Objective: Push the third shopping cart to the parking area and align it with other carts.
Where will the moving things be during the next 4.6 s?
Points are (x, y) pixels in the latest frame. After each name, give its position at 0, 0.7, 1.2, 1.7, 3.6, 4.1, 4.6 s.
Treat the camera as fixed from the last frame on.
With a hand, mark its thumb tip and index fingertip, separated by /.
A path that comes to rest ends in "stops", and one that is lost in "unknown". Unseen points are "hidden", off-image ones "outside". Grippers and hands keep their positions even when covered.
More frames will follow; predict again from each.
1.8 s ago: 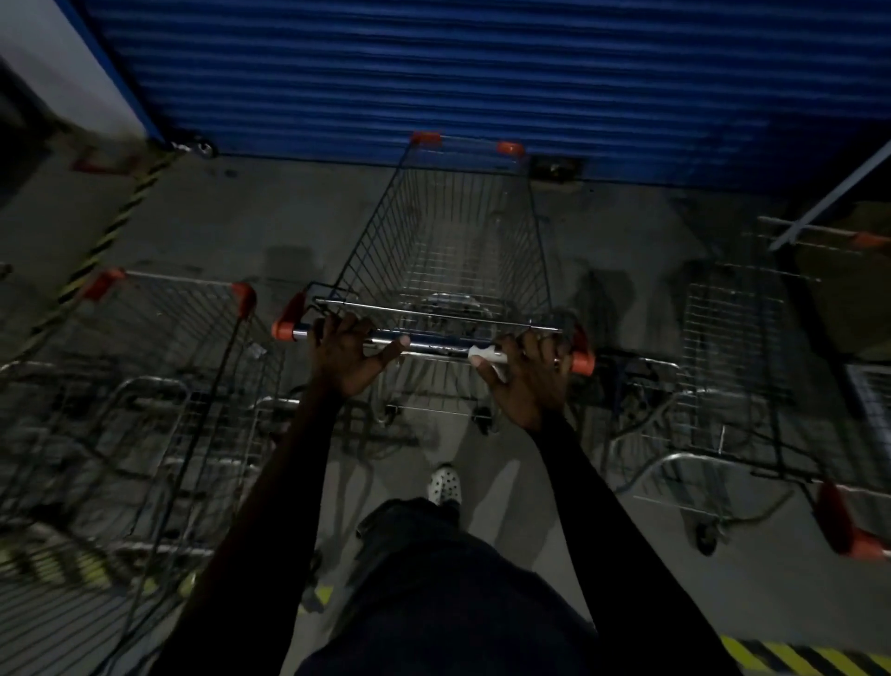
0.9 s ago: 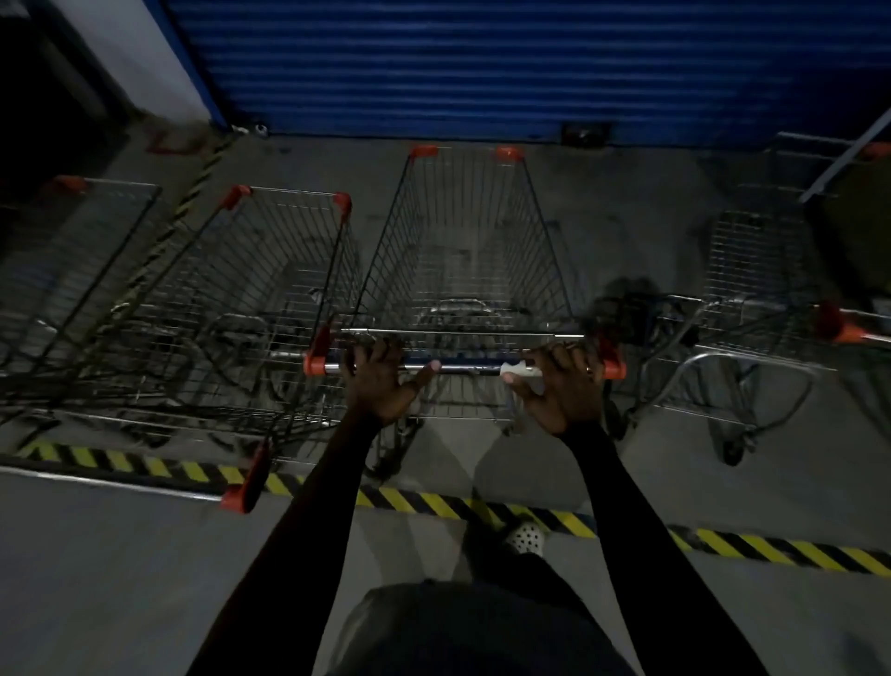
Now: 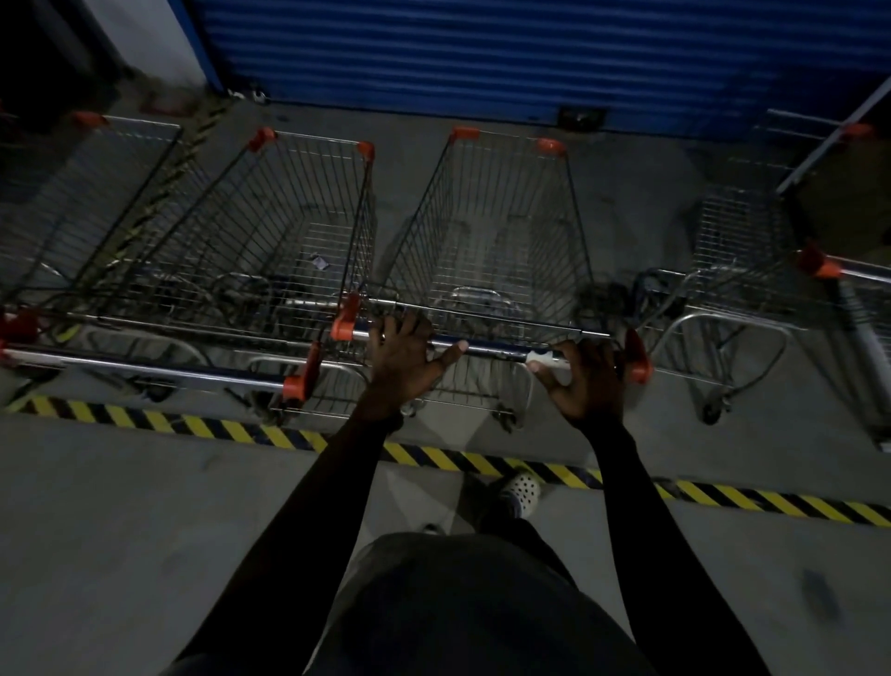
wire shopping cart with white-taped handle: (490, 265) (496, 278) (497, 286) (493, 288) stops
left hand: (460, 343)/(428, 334) (466, 374)/(431, 360) (462, 386)/(426, 373) (460, 394)/(427, 386) unknown
right hand: (537, 360)/(557, 355) (546, 391)/(568, 384) (547, 403)/(571, 398) (547, 409)/(570, 404) (547, 416)/(571, 411) stops

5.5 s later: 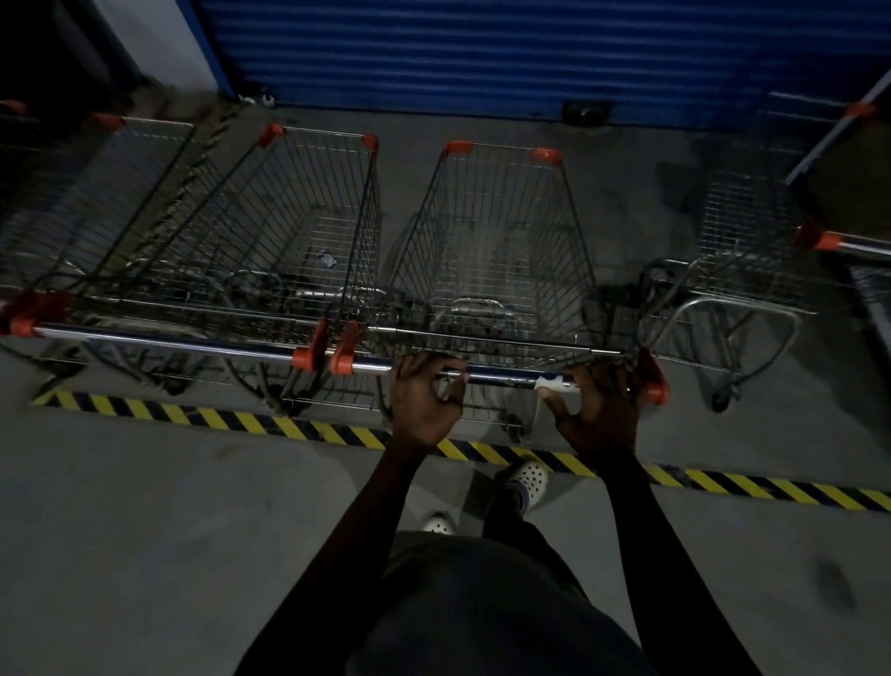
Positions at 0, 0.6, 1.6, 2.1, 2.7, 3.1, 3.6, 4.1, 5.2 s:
wire shopping cart with white-taped handle: (496, 283) (484, 288) (499, 257) stops
wire shopping cart with one red front corner: (773, 230) (773, 230) (773, 230) (783, 240) (749, 247) (732, 239) (687, 193) (653, 161) (620, 192)
left hand: (462, 374)/(463, 369) (570, 364)/(573, 343) (840, 340)/(841, 330) outside outside/(842, 246) (875, 241)/(832, 240) (820, 172)/(764, 188) (765, 116)/(709, 140) (735, 189)/(684, 201)
right hand: (546, 386)/(566, 383) (636, 401)/(662, 373) outside outside outside outside (880, 187)/outside (801, 135)/(818, 141) (804, 195)/(802, 202)

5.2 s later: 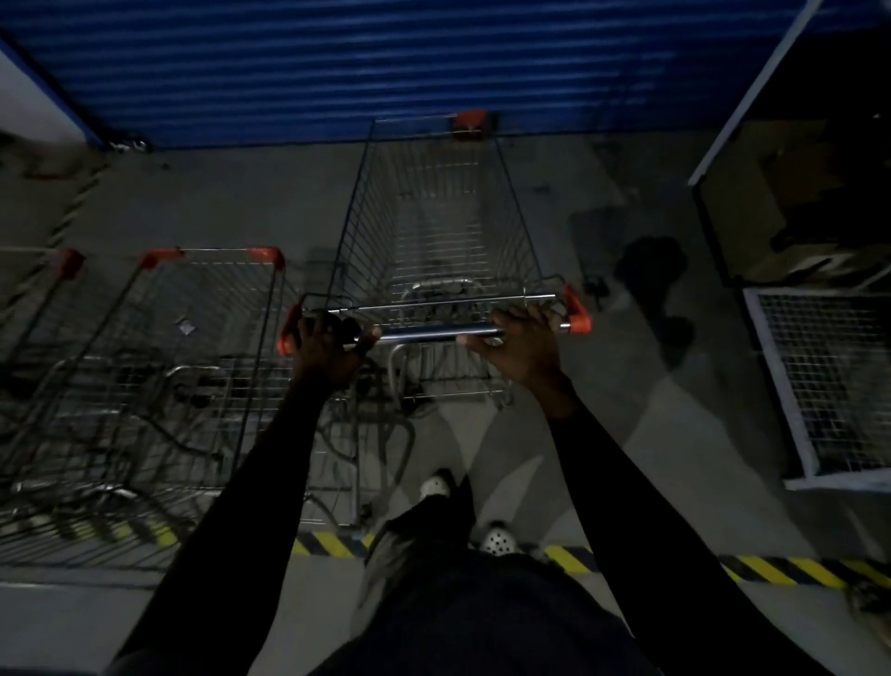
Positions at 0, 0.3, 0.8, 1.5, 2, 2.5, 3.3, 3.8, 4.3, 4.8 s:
wire shopping cart with one red front corner: (439, 251) (421, 300) (400, 398) (368, 513) (346, 564) (336, 586) (331, 593) (321, 612) (316, 627) (333, 601)
left hand: (379, 334)/(358, 334) (369, 386)/(352, 384) (364, 480)/(342, 470) (335, 577)/(308, 551) (318, 624)/(289, 602) (313, 657)/(282, 625) (305, 674)/(272, 657) outside/(270, 672) outside outside
right hand: (462, 337)/(491, 328) (461, 390)/(489, 370) (472, 482)/(510, 468) (459, 591)/(505, 569) (448, 644)/(499, 627) (451, 668)/(503, 643) outside/(498, 668) outside outside outside

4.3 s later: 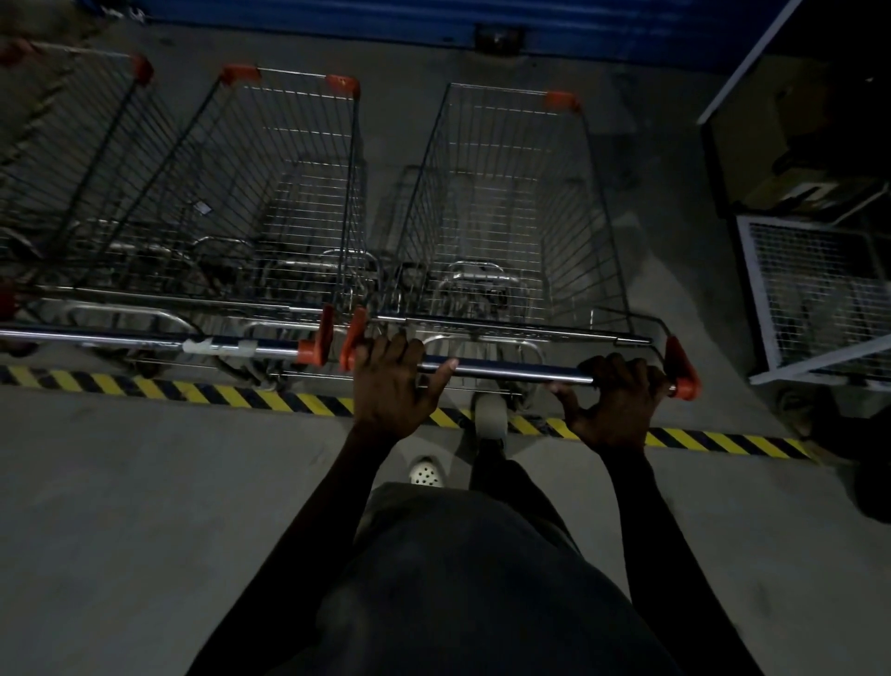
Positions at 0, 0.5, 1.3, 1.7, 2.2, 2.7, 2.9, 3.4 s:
left hand: (448, 358)/(415, 360) (360, 376)/(385, 377) (319, 334)/(342, 308) (335, 323)/(341, 315) (468, 372)/(457, 356) stops

